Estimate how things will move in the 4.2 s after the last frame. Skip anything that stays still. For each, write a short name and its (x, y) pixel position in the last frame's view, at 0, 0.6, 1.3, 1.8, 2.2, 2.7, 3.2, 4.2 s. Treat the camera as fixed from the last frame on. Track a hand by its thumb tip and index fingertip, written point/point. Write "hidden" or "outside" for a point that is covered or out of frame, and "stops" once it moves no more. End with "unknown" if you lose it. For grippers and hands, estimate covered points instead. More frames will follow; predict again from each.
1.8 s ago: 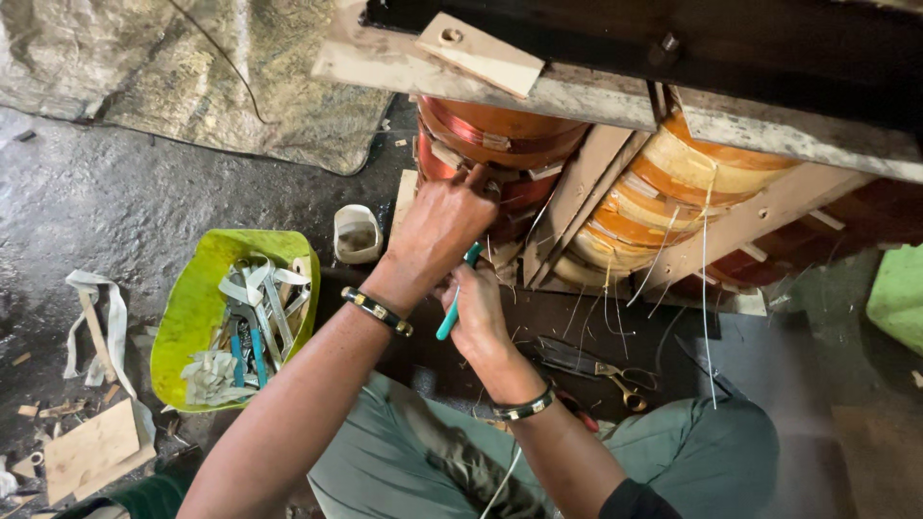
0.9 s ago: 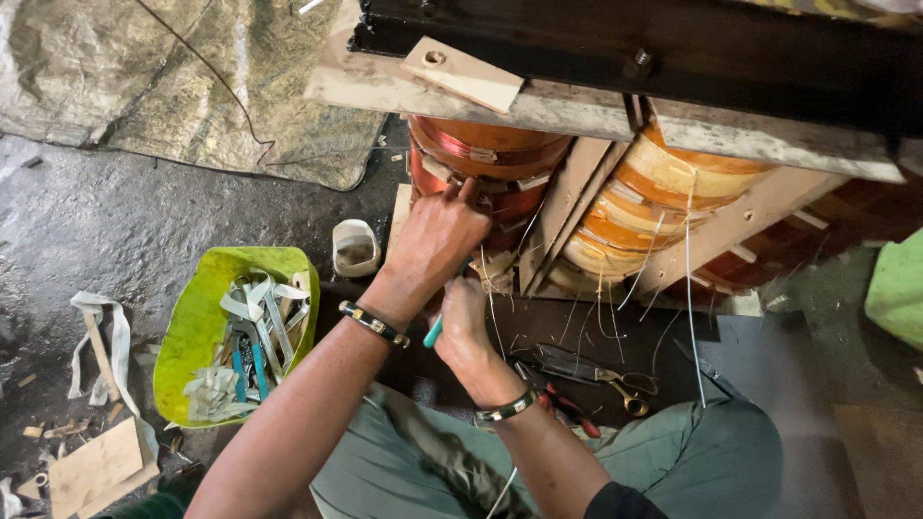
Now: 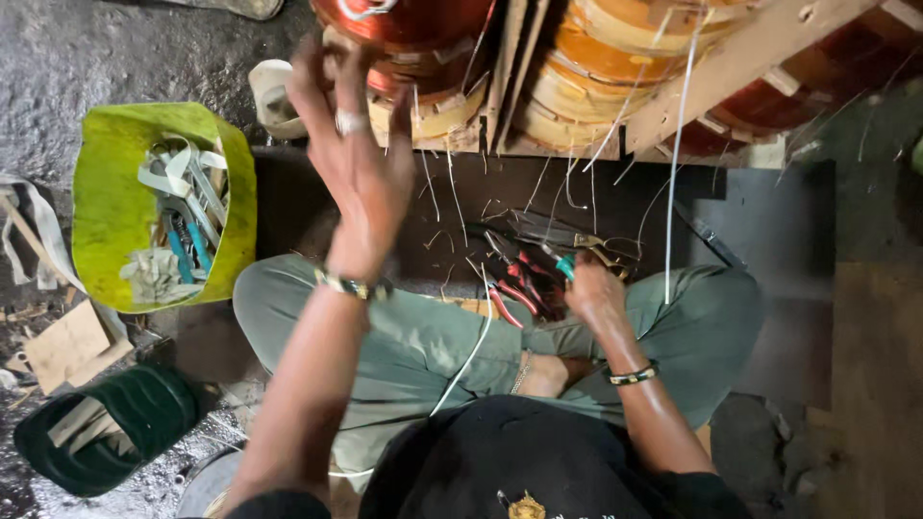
teal-handled cutting pliers: (562, 265) (555, 257) (507, 282) (506, 283) (513, 290) (520, 288) (507, 304) (515, 307)
long white insulation sleeving: (461, 372) (468, 338) (420, 344) (399, 355) (405, 358) (401, 362) (394, 341) (401, 346)
left hand: (397, 112)/(371, 68) (487, 262)/(494, 245) (460, 286)/(479, 247) (459, 286)/(479, 239) (457, 297)/(482, 248) (457, 286)/(482, 234) (462, 251)/(479, 201) (478, 241)/(483, 185)
right hand: (571, 284)/(582, 265) (539, 279)/(542, 262) (494, 302)/(483, 274) (501, 301)/(478, 275) (501, 306)/(485, 278) (503, 304)/(492, 283) (498, 317)/(488, 306) (500, 325)/(494, 311)

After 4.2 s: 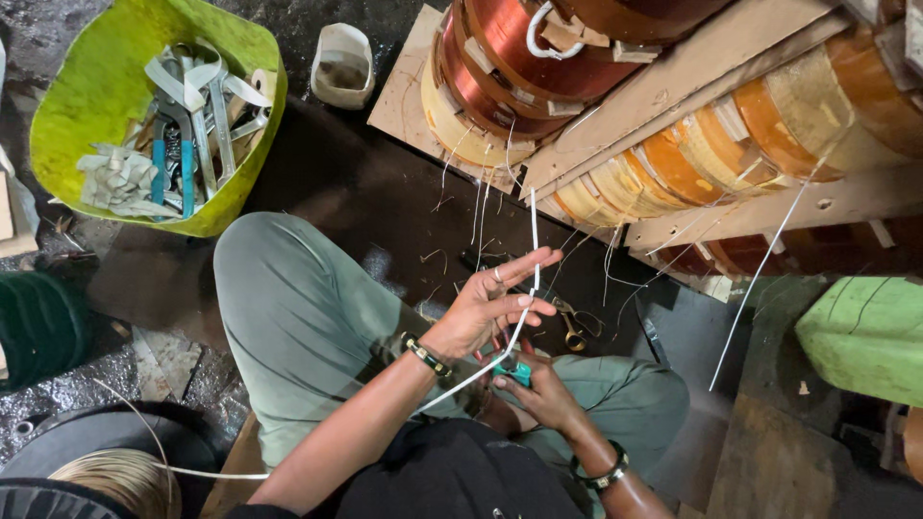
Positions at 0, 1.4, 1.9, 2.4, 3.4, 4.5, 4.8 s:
teal-handled cutting pliers: (512, 369) (636, 397) stops
short white sleeve piece: hidden (560, 280) (562, 285) (574, 304) (567, 302) (542, 276) (552, 252)
left hand: (529, 302)/(545, 252) (511, 342)/(560, 323) (611, 196)/(595, 188) (610, 235)/(622, 219) (604, 236)/(620, 222) (596, 208)/(583, 206) (592, 162)/(586, 154)
right hand: (494, 383)/(489, 368) (549, 285)/(535, 281) (577, 272)/(572, 266) (582, 285)/(579, 250) (570, 286)/(558, 256) (572, 230)/(570, 212) (582, 209)/(581, 194)

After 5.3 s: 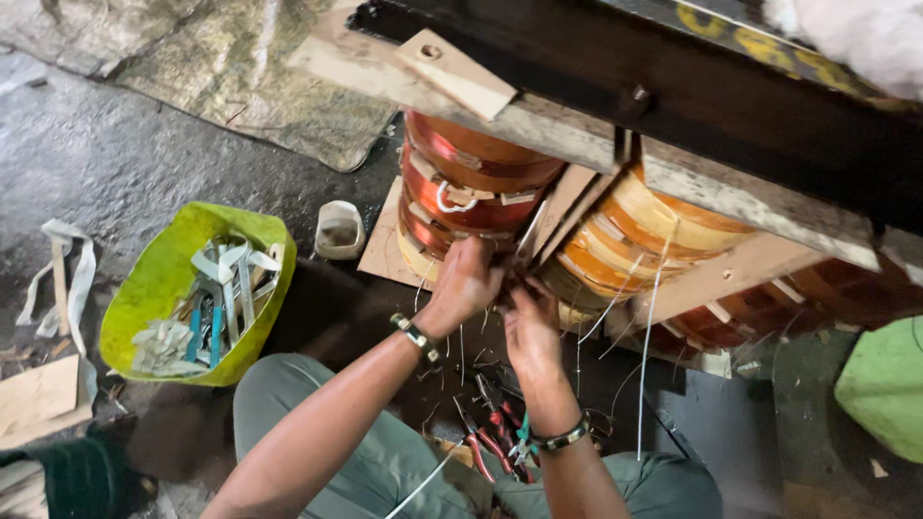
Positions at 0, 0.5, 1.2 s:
left hand: (504, 256)/(502, 241) (511, 246)/(500, 242) (462, 296)/(459, 272)
right hand: (513, 285)/(520, 272) (509, 304)/(514, 292) (467, 336)/(465, 310)

